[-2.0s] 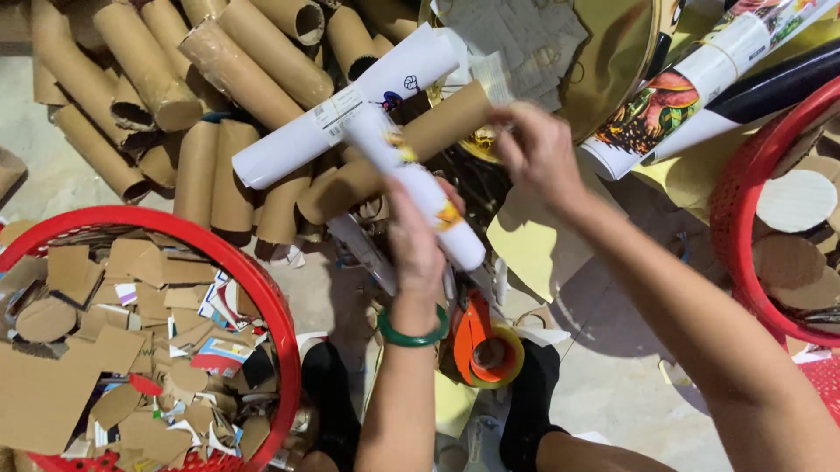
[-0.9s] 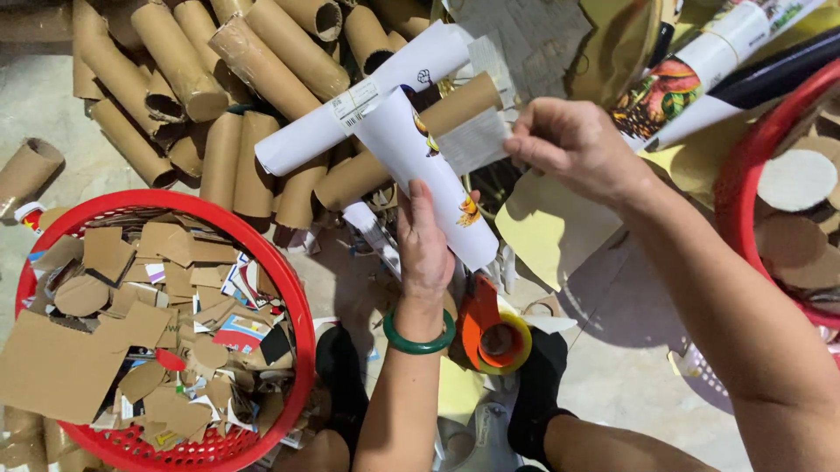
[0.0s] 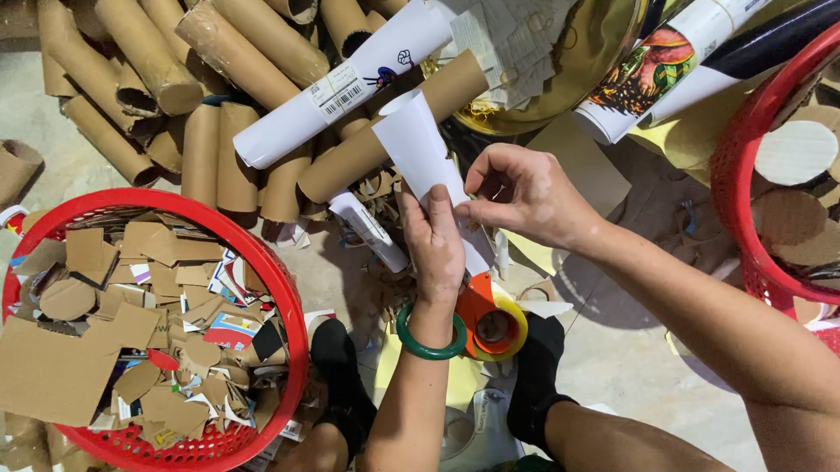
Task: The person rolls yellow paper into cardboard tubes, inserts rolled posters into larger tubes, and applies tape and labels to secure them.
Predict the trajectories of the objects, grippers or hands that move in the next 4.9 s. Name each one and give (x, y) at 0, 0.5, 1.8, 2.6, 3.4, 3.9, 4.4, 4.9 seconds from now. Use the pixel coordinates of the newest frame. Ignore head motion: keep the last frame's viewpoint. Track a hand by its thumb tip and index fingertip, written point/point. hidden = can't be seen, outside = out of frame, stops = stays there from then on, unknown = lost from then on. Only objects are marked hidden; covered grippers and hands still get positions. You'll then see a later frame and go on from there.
rolled white poster with cartoon print: (433, 181) (455, 186) (473, 295) (451, 243) (458, 236) (528, 236) (539, 226) (528, 215)
yellow paper sheet: hidden hidden hidden hidden hidden (687, 142) (671, 137) (650, 151)
left hand: (437, 186)/(430, 171) (479, 191)/(440, 164) (406, 257)/(477, 259) (463, 243)/(472, 223) (483, 245)/(478, 221) (557, 245)/(553, 224) (567, 234)/(561, 214) (558, 226)/(560, 179)
right hand: (462, 212)/(476, 193) (485, 205)/(486, 196) (493, 293)/(459, 260) (484, 224)/(478, 198) (532, 227)/(537, 214) (629, 182)/(632, 158) (623, 161)/(623, 147) (620, 197)/(633, 192)

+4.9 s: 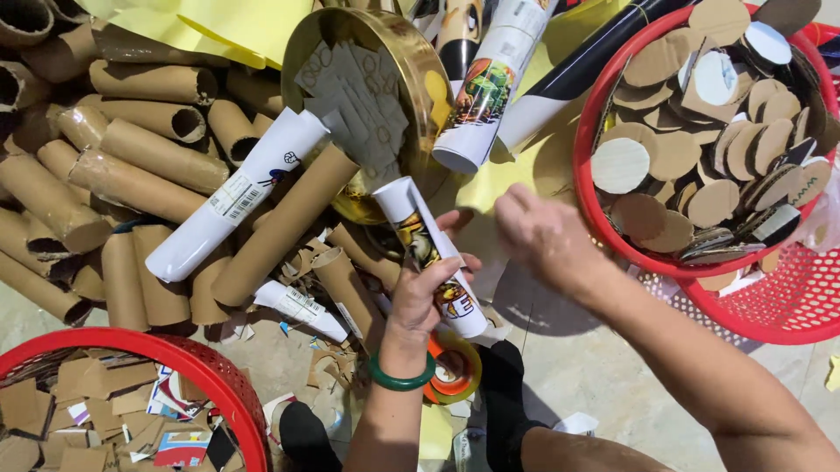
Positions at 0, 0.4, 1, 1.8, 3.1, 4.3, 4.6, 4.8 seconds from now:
rolled white poster with cartoon print: (430, 258) (372, 286) (393, 265) hidden outside outside outside outside
yellow paper sheet: (512, 181) (498, 239) (490, 260) outside outside outside outside outside
left hand: (456, 263)/(453, 218) (403, 297)/(401, 251) (425, 274)/(402, 250) unknown
right hand: (504, 224)/(512, 217) (437, 302)/(441, 290) (441, 283)/(427, 249) outside outside outside outside outside

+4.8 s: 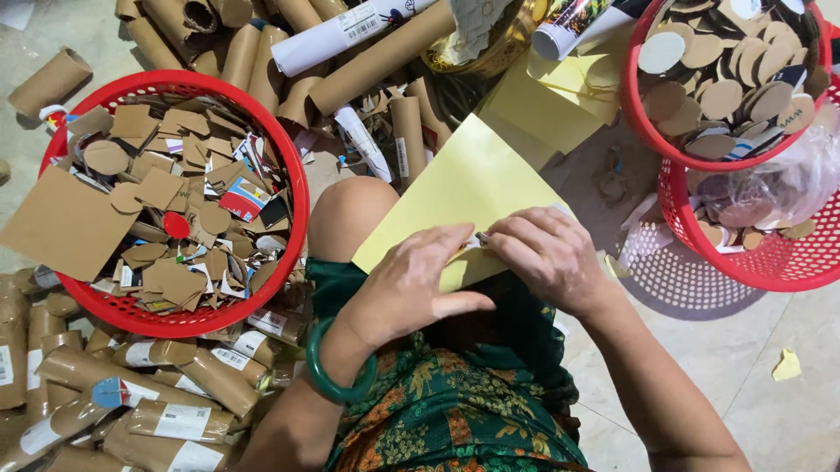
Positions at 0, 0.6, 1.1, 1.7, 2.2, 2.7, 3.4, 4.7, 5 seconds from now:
rolled white poster with cartoon print: (479, 241) (496, 227) (513, 225) (516, 228) hidden hidden hidden hidden hidden
yellow paper sheet: (459, 203) (476, 208) (503, 204) (506, 208) (515, 219) (471, 231) (364, 155) (381, 212) (366, 224)
brown cardboard tube with white label: (407, 138) (407, 138) (407, 138) (407, 138) (407, 138) (407, 138) (407, 138) (407, 138) (329, 78)
left hand: (487, 302)/(470, 227) (470, 274)/(480, 224) (480, 268)/(500, 217) (487, 253)/(496, 224) (497, 264)/(506, 230) (464, 240)/(444, 226) (393, 194)/(347, 156) (395, 229)/(369, 217) (385, 225)/(361, 216)
right hand: (501, 255)/(496, 241) (571, 206)/(569, 191) (615, 229)/(592, 189) (611, 263)/(634, 225) (506, 289)/(510, 251) (488, 240)/(495, 210) (396, 174)/(390, 151) (415, 138)/(420, 134) (399, 144)/(419, 111)

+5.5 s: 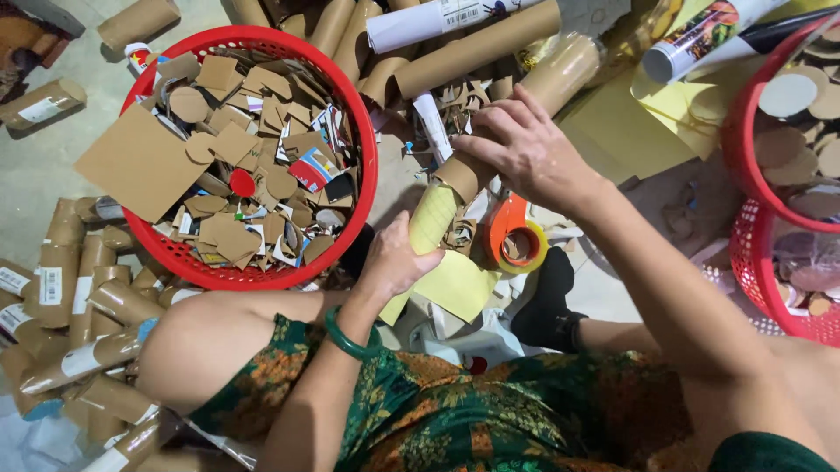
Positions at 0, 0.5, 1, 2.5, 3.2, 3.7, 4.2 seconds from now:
yellow paper sheet: (428, 229) (404, 275) (425, 229) hidden hidden hidden hidden
brown cardboard tube with white label: (518, 118) (492, 159) (430, 234) (429, 190) (440, 206) (430, 207) (427, 216)
orange tape dispenser: (514, 237) (514, 237) (514, 237) (521, 235) (530, 221) (514, 244) (511, 247)
left hand: (440, 253)/(402, 210) (448, 256)/(441, 231) (430, 185)/(450, 182) (408, 184)/(414, 168) (428, 203)/(432, 183) (434, 198)/(412, 179) (302, 209)/(295, 183)
right hand: (486, 159)/(457, 136) (469, 186)/(440, 173) (461, 262)/(429, 208) (491, 250)/(523, 215) (521, 228)/(540, 199) (516, 259)/(531, 217) (512, 259)/(529, 217)

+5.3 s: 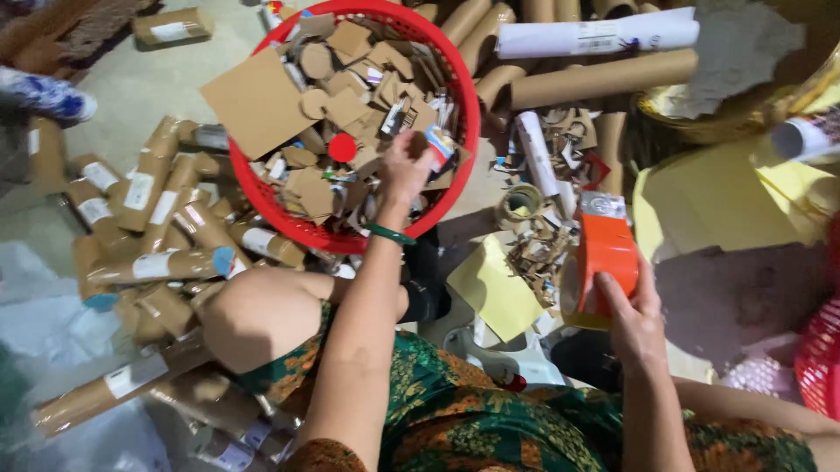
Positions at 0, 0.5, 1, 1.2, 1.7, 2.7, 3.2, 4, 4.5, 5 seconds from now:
brown cardboard tube with white label: (520, 207) (520, 207) (520, 207) (520, 207) (520, 207) (520, 207) (524, 211) (505, 220) stops
orange tape dispenser: (604, 260) (599, 263) (600, 267) (599, 266) (563, 255) (557, 255) (562, 265) (586, 269) (576, 244) (638, 257)
round cardboard disc: (415, 144) (517, 197) (521, 199) (523, 199) (517, 202) (509, 206) (528, 205) (505, 214) stops
left hand: (432, 148)/(415, 130) (519, 217)/(523, 177) (518, 219)/(535, 152) (520, 222)/(538, 152) (527, 187)/(535, 194) (498, 188)/(487, 192) (549, 217)/(523, 189) (482, 232)/(486, 173) (510, 192)/(520, 198) (470, 183)/(473, 191)
right hand: (601, 276)/(620, 242) (602, 277)/(622, 245) (602, 280)/(621, 248) (602, 284)/(623, 248) (575, 306)/(581, 240) (554, 272)/(568, 237) (557, 285)/(570, 241) (599, 296)/(606, 249) (603, 278)/(594, 222) (654, 288)/(643, 238)

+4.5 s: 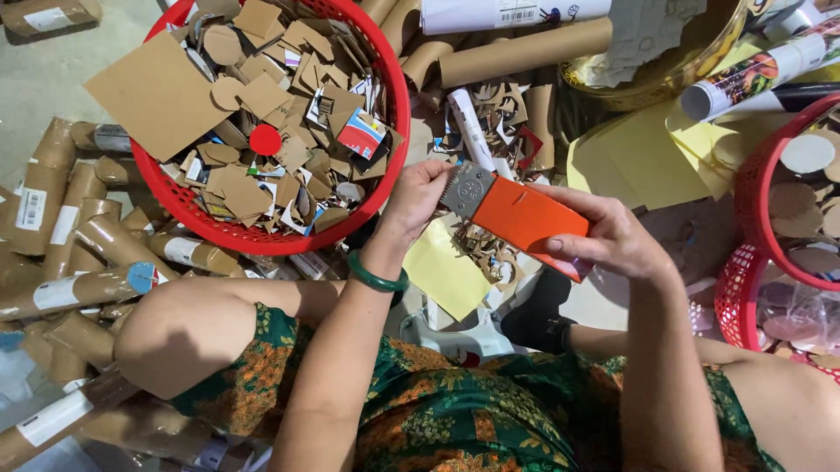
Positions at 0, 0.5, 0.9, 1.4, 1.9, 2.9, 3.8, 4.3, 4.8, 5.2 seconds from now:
brown cardboard tube with white label: (453, 198) (453, 198) (455, 200) (465, 165) (481, 220) (483, 209) (517, 211) (532, 213) (555, 175) (554, 199)
orange tape dispenser: (518, 216) (581, 221) (523, 222) (558, 188) (599, 203) (559, 223) (571, 196) stops
round cardboard disc: (453, 193) (453, 193) (455, 195) (466, 156) (507, 164) (499, 186) (543, 168) (570, 169) (588, 139) (595, 139)
left hand: (454, 169)/(465, 175) (414, 164)/(418, 172) (432, 182)/(425, 167) (482, 161)/(465, 134) (491, 205)/(469, 191) (483, 223)/(469, 203) (496, 211)/(515, 213) (521, 195)/(540, 212) (521, 242)/(503, 197) (535, 242)/(547, 233)
right hand: (548, 247)/(535, 192) (598, 250)/(585, 202) (526, 242)/(515, 200) (526, 208)/(518, 181) (600, 226)/(595, 183) (567, 235)/(566, 209) (564, 167)/(559, 145) (565, 162)/(553, 165) (578, 134)/(571, 121) (592, 132)/(582, 134)

